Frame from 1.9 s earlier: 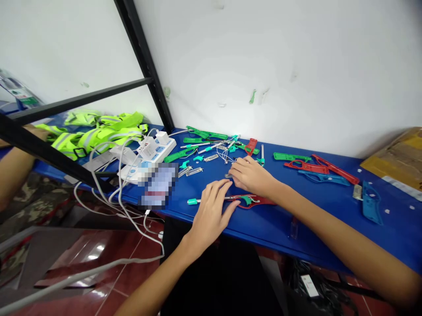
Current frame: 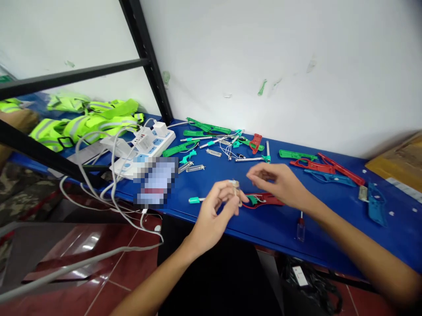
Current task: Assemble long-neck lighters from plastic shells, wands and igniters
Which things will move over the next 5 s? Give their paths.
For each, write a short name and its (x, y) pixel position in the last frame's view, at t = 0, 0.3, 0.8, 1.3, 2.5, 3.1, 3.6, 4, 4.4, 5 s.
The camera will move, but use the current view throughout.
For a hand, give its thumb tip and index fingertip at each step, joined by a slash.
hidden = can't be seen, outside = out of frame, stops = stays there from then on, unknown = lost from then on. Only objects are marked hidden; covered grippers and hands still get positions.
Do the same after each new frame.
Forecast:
red lighter body with metal wand: (252, 200) (252, 200) (252, 200) (252, 200) (252, 200) (252, 200) (261, 198) (254, 210) stops
clear lighter fuel tank: (234, 187) (266, 208) (262, 208) (263, 209) (266, 211) (258, 202) (302, 201) (271, 206) stops
left hand: (239, 196)/(238, 189) (266, 214)/(267, 203) (259, 212)/(266, 205) (258, 214)/(267, 206) (263, 221)/(272, 220) (252, 209)/(258, 205) (266, 201)/(268, 195) (260, 203)/(260, 204) stops
right hand: (248, 177)/(248, 181) (283, 215)/(280, 215) (279, 211)/(278, 211) (275, 212)/(272, 211) (276, 215)/(270, 210) (292, 204)/(286, 194) (296, 204)/(291, 197) (273, 210)/(270, 203) stops

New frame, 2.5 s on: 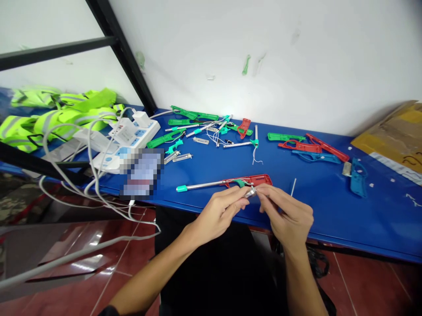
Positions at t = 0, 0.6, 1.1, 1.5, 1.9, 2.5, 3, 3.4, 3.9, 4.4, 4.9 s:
red lighter body with metal wand: (239, 183) (239, 183) (248, 181) (242, 193) (244, 192) (243, 193) (243, 193) stops
clear lighter fuel tank: (250, 192) (242, 184) (286, 179) (257, 187) (259, 186) (258, 187) (257, 188) (254, 188) (253, 187) (254, 188) (255, 194)
left hand: (247, 201)/(257, 200) (236, 191)/(242, 187) (251, 183)/(253, 177) (247, 185)/(247, 187) (246, 182)/(247, 188) (247, 184)/(248, 189) (247, 184)/(248, 189) (245, 183)/(248, 190) (248, 184)/(249, 189) (239, 205)/(239, 189) (239, 203)/(240, 191)
right hand: (260, 195)/(253, 191) (275, 184)/(271, 174) (279, 183)/(275, 177) (259, 191)/(256, 185) (261, 191)/(258, 186) (259, 193)/(256, 187) (258, 194)/(255, 188) (257, 194)/(251, 189) (257, 193)/(249, 187) (260, 193)/(253, 186) (261, 199)/(253, 191)

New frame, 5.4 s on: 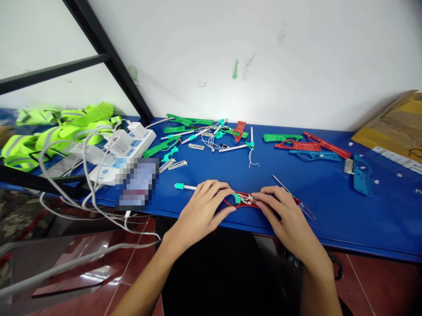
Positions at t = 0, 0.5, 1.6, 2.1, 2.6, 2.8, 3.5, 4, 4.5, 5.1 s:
red lighter body with metal wand: (237, 199) (235, 200) (244, 198) (242, 197) (243, 192) (242, 191) (242, 189) (245, 188) (243, 181) (234, 183)
clear lighter fuel tank: (253, 198) (250, 199) (250, 194) (253, 193) (245, 188) (253, 182) stops
red plastic shell half: (239, 131) (239, 131) (239, 131) (239, 131) (239, 131) (239, 131) (239, 131) (239, 131) (242, 126) (268, 143)
left hand: (236, 209)/(236, 194) (236, 208)/(233, 196) (248, 208)/(249, 193) (246, 203)/(246, 193) (245, 200)/(245, 187) (243, 198)/(244, 186) (244, 198)/(245, 185) (244, 193)/(246, 182) (245, 188)/(243, 165) (229, 192)/(229, 176)
right hand: (260, 204)/(251, 196) (260, 202)/(250, 196) (257, 205)/(248, 191) (260, 202)/(253, 188) (260, 204)/(250, 187) (257, 207)/(251, 185) (255, 209)/(252, 185) (284, 147)/(276, 141) (239, 138)/(230, 135) (268, 150)/(256, 137)

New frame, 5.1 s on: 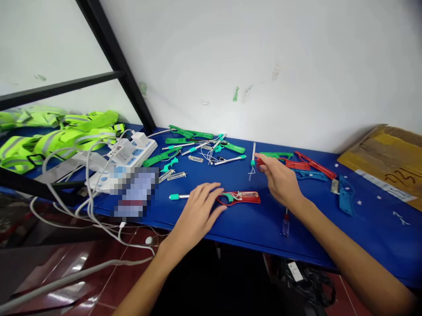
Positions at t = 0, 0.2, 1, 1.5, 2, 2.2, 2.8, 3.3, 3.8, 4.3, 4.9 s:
red plastic shell half: (261, 162) (256, 170) (246, 191) (241, 189) (227, 196) (226, 197) (232, 199) (234, 198) (236, 195) (238, 194) (246, 196)
left hand: (224, 207)/(225, 191) (230, 214)/(231, 190) (231, 208)/(232, 201) (224, 206)/(224, 184) (217, 199)/(218, 192) (215, 197)/(218, 186) (213, 195)/(216, 191) (212, 195)/(216, 191) (213, 195)/(216, 191) (234, 203)/(233, 186) (234, 201)/(236, 190)
right hand: (261, 168)/(251, 156) (254, 171)/(249, 156) (241, 202)/(236, 186) (238, 199)/(232, 185) (226, 209)/(224, 189) (224, 209)/(223, 189) (236, 207)/(229, 193) (248, 200)/(240, 194) (248, 198)/(241, 191) (246, 197)/(240, 192) (244, 206)/(246, 202)

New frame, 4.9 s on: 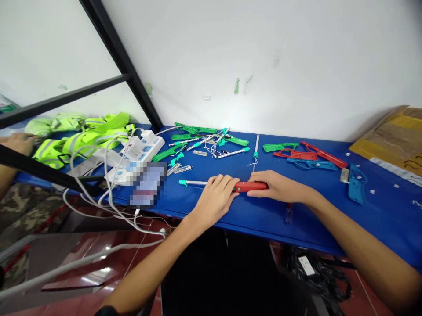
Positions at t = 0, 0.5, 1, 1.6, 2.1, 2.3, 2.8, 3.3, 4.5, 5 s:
red lighter body with metal wand: (240, 187) (243, 182) (234, 169) (231, 188) (236, 179) (237, 178) (240, 177) (235, 182) (201, 189) (210, 181)
red plastic shell half: (250, 186) (253, 181) (247, 173) (242, 196) (245, 188) (245, 184) (248, 186) (244, 186) (209, 205) (220, 193)
left hand: (238, 191)/(239, 181) (240, 183)/(241, 181) (227, 177)/(235, 170) (222, 162)/(233, 166) (188, 144)/(196, 134) (179, 143)/(196, 142) (229, 162)/(242, 160) (220, 169)/(236, 164) (202, 168)/(203, 183) (208, 171)/(216, 170)
right hand: (247, 194)/(249, 192) (251, 188)/(251, 190) (255, 165)/(258, 189) (241, 187)/(242, 208) (240, 181)/(248, 197) (239, 182)/(248, 196) (242, 179)/(247, 196) (237, 187)/(242, 199) unknown

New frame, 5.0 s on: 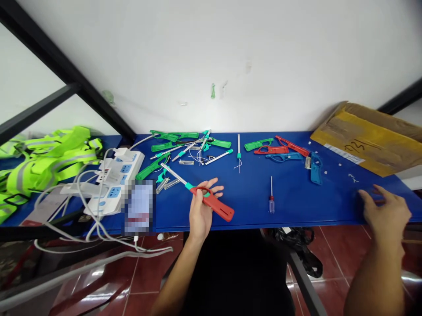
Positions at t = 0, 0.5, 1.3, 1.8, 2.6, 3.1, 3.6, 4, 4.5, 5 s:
red lighter body with metal wand: (204, 195) (208, 191) (207, 190) (202, 193) (205, 191) (206, 195) (215, 200) (212, 201) (210, 199) (223, 196)
red plastic shell half: (215, 205) (217, 200) (219, 199) (213, 207) (216, 205) (216, 206) (226, 208) (222, 209) (222, 209) (229, 207)
screwdriver with clear red handle: (272, 199) (272, 199) (272, 199) (272, 199) (272, 199) (272, 199) (272, 199) (272, 199) (272, 198) (275, 209)
left hand: (201, 187)/(207, 182) (204, 182)/(210, 178) (215, 185)/(208, 180) (204, 185)/(203, 177) (210, 184)/(206, 175) (204, 190)/(209, 183) (219, 191)/(213, 188) (212, 194)/(204, 190) (237, 227)/(236, 212) (240, 230)/(244, 221)
right hand: (356, 181)/(363, 185) (352, 181)/(358, 187) (244, 197)/(242, 202) (229, 215)/(228, 219) (224, 216)/(223, 219) (219, 217)/(218, 212) (235, 219)/(234, 213) (232, 219)/(233, 211) (268, 196)/(270, 192) (265, 206)/(258, 205)

